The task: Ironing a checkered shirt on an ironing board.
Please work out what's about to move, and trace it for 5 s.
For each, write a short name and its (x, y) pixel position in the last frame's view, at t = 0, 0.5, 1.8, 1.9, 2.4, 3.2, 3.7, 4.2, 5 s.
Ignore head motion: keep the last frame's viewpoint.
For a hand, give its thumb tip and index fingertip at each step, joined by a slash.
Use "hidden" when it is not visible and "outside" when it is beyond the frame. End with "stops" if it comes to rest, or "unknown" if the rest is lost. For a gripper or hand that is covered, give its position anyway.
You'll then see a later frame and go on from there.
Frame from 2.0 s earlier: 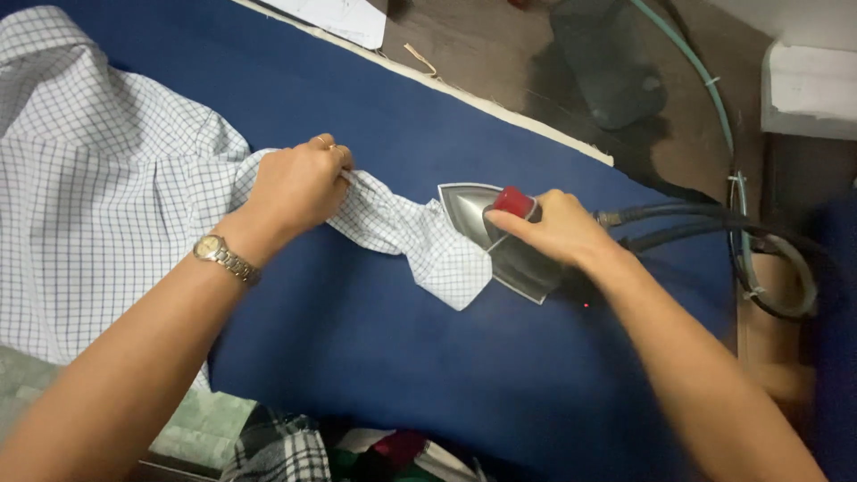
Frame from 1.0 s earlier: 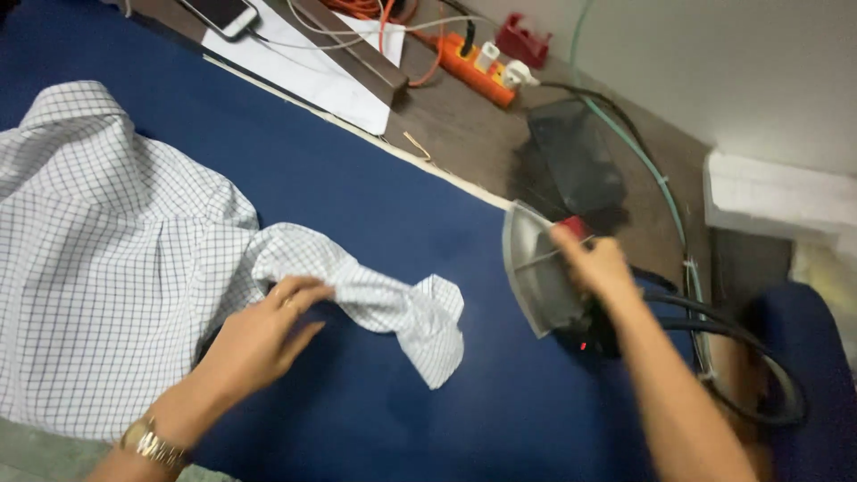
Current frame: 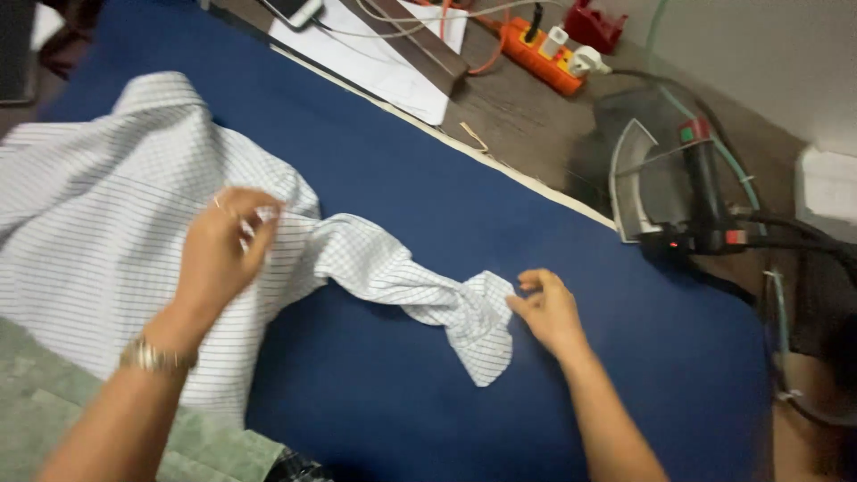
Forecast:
white checkered shirt: (188, 254) (198, 249) (347, 283) (360, 286) (337, 276) (322, 259) (324, 259) (320, 255) (314, 255)
left hand: (270, 221)/(280, 210) (228, 168)/(228, 150) (309, 138)/(300, 139) (337, 142)/(323, 144) (293, 164)/(270, 149) (329, 321)/(367, 295) (419, 336)/(431, 327) (411, 303)/(423, 257) (417, 362)/(424, 349)
right hand: (513, 298)/(523, 279) (687, 365)/(698, 353) (713, 448)/(697, 440) (727, 471)/(708, 457) (646, 459)/(659, 441) (676, 423)/(677, 425) (541, 371)/(546, 354) (534, 391)/(540, 385) (506, 393)/(502, 386)

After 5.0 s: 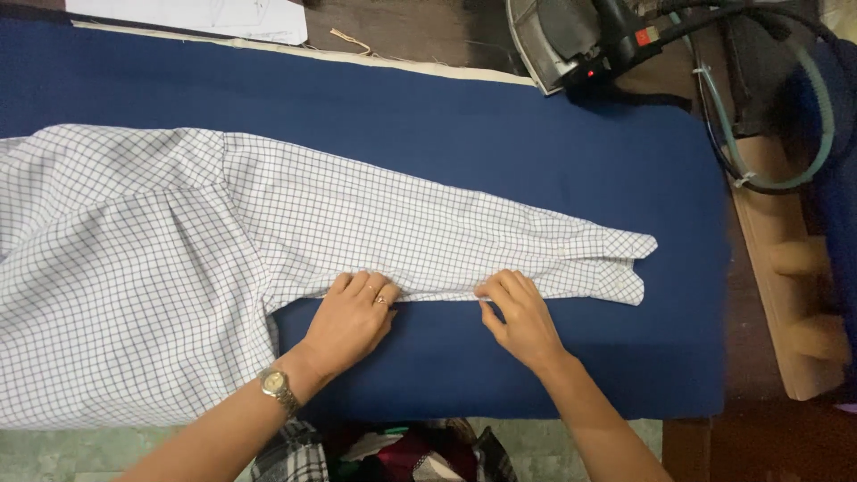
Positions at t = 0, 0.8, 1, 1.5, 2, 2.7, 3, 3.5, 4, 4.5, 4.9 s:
steam iron with red button: (576, 33) (576, 33) (576, 33) (576, 33) (576, 33) (576, 33) (576, 33) (576, 33) (576, 33) (576, 33) (572, 10)
left hand: (386, 313)/(387, 298) (399, 241)/(411, 240) (375, 200)/(389, 181) (377, 206)/(392, 194) (375, 226)/(391, 197) (282, 313)/(299, 301) (279, 322)/(296, 309) (396, 252)/(396, 235) (317, 258)/(301, 212) (281, 193)/(260, 147) (353, 223)/(356, 177)
right hand: (482, 305)/(476, 300) (464, 278)/(459, 263) (470, 265)/(464, 256) (369, 311)/(364, 290) (349, 343)/(350, 331) (552, 300)/(542, 294) (563, 297)/(558, 304) (480, 234)/(472, 215) (497, 245)/(515, 209) (508, 208)/(529, 163) outside

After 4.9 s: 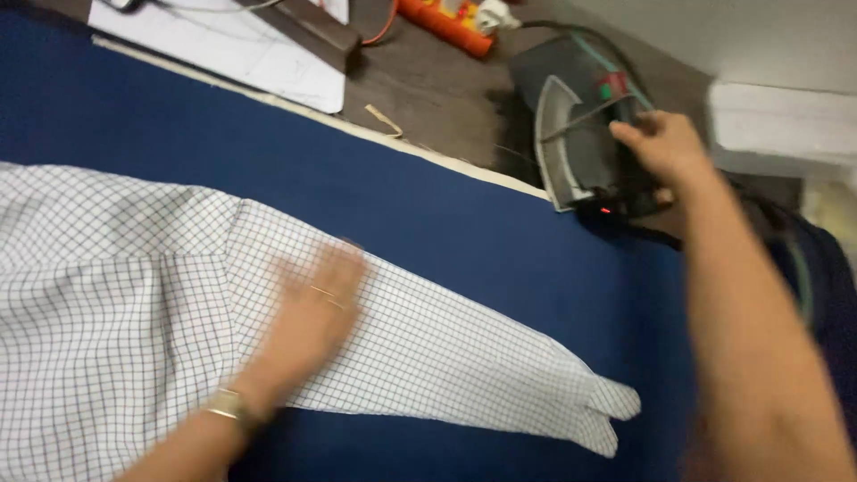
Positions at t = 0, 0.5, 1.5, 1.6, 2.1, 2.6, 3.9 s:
white checkered shirt: (221, 321) (221, 321) (221, 321) (221, 321) (172, 319) (169, 321) (191, 320)
steam iron with red button: (600, 150) (595, 156) (433, 390) (409, 382) (313, 312) (294, 336) (490, 379)
left hand: (350, 305)/(365, 259) (374, 330)/(377, 275) (216, 228)/(233, 181) (222, 243)/(237, 205) (197, 267)/(203, 241) (196, 256)/(208, 236) (178, 247)/(199, 236)
right hand: (615, 126)/(638, 120) (606, 92)/(616, 136) (435, 344)/(475, 367) (409, 329)/(454, 355) (289, 249)/(346, 265) (272, 295)/(343, 308) (462, 391)/(512, 396)

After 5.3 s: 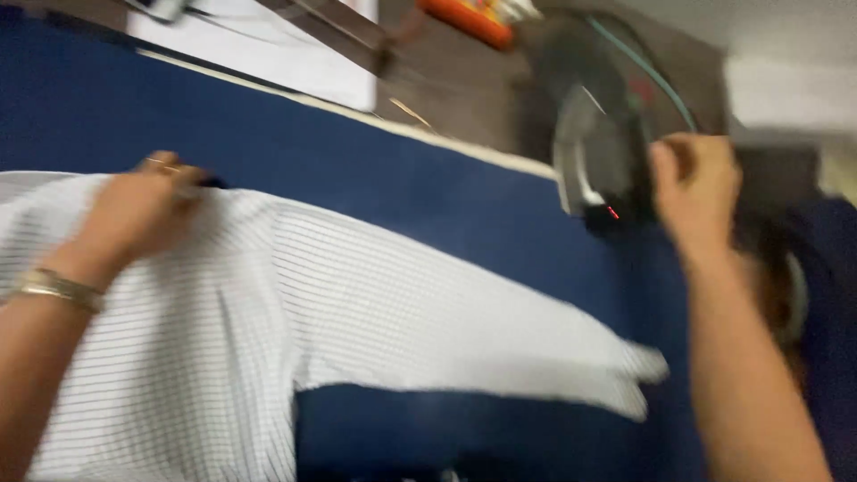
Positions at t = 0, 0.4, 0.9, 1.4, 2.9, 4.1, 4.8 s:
white checkered shirt: (248, 315) (259, 294) (182, 264) (97, 231) (315, 280) (315, 280) (285, 284)
steam iron with red button: (609, 158) (609, 158) (609, 158) (609, 158) (609, 158) (603, 367) (488, 328)
left hand: (189, 203)/(207, 181) (158, 193)/(154, 170) (11, 182)/outside unknown
right hand: (649, 155)/(659, 153) (606, 339)/(603, 325) (592, 311)/(595, 301) outside (654, 190)/(685, 165) (587, 363)/(616, 375) (452, 353)/(497, 352)

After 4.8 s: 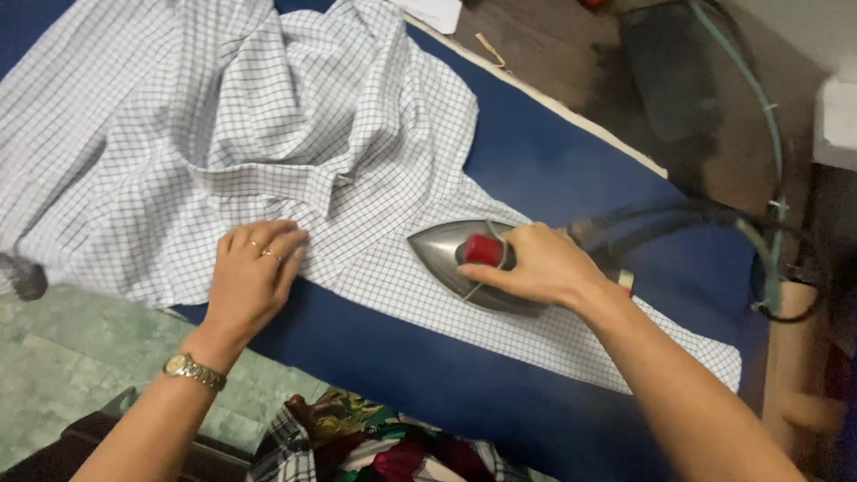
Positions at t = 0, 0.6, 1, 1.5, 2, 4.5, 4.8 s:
white checkered shirt: (315, 181) (327, 199) (326, 197) (294, 185) (294, 185) (299, 256) (353, 230)
steam iron with red button: (502, 265) (534, 301) (613, 345) (547, 257) (694, 161) (686, 154) (686, 154)
left hand: (303, 253)/(307, 235) (290, 247)/(286, 237) stops
right hand: (462, 270)/(506, 284) (494, 310)/(545, 321) (581, 357)/(614, 361) (534, 227)/(557, 247) (717, 91)/(715, 137) (759, 435)/(739, 426) (714, 340)/(685, 341)

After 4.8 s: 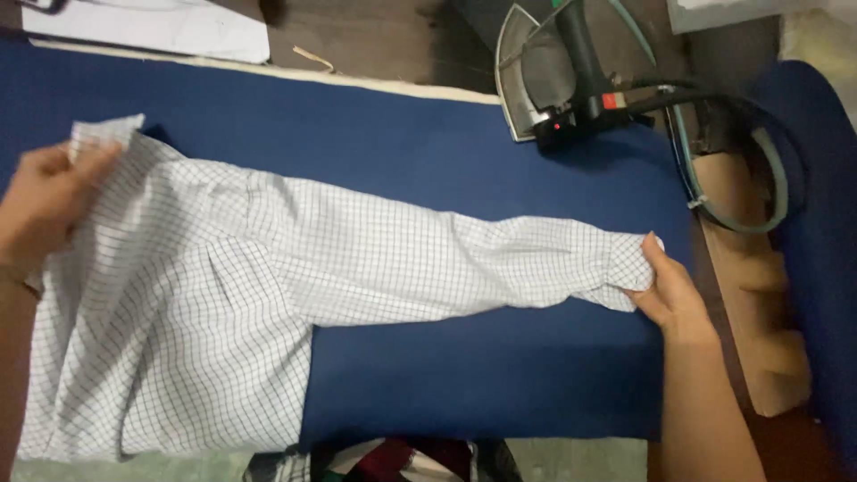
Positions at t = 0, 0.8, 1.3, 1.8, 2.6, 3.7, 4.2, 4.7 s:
white checkered shirt: (261, 288) (245, 285) (241, 282) (234, 285) stops
steam iron with red button: (554, 78) (554, 78) (554, 78) (554, 78) (554, 78) (554, 78) (547, 68) (486, 228)
left hand: (113, 146)/(107, 171) (102, 212)/(112, 198) (114, 241)/(66, 201) (301, 287)/(297, 280) (372, 267)/(381, 258) (237, 254)/(220, 211) (165, 280)/(145, 242) (179, 244)/(135, 229)
right hand: (646, 237)/(625, 247) (615, 236)/(606, 226) (610, 240)/(617, 255) (615, 224)/(610, 233) (417, 250)/(410, 229) (590, 77)/(625, 38) (524, 18)/(551, 60) (450, 219)/(485, 227)

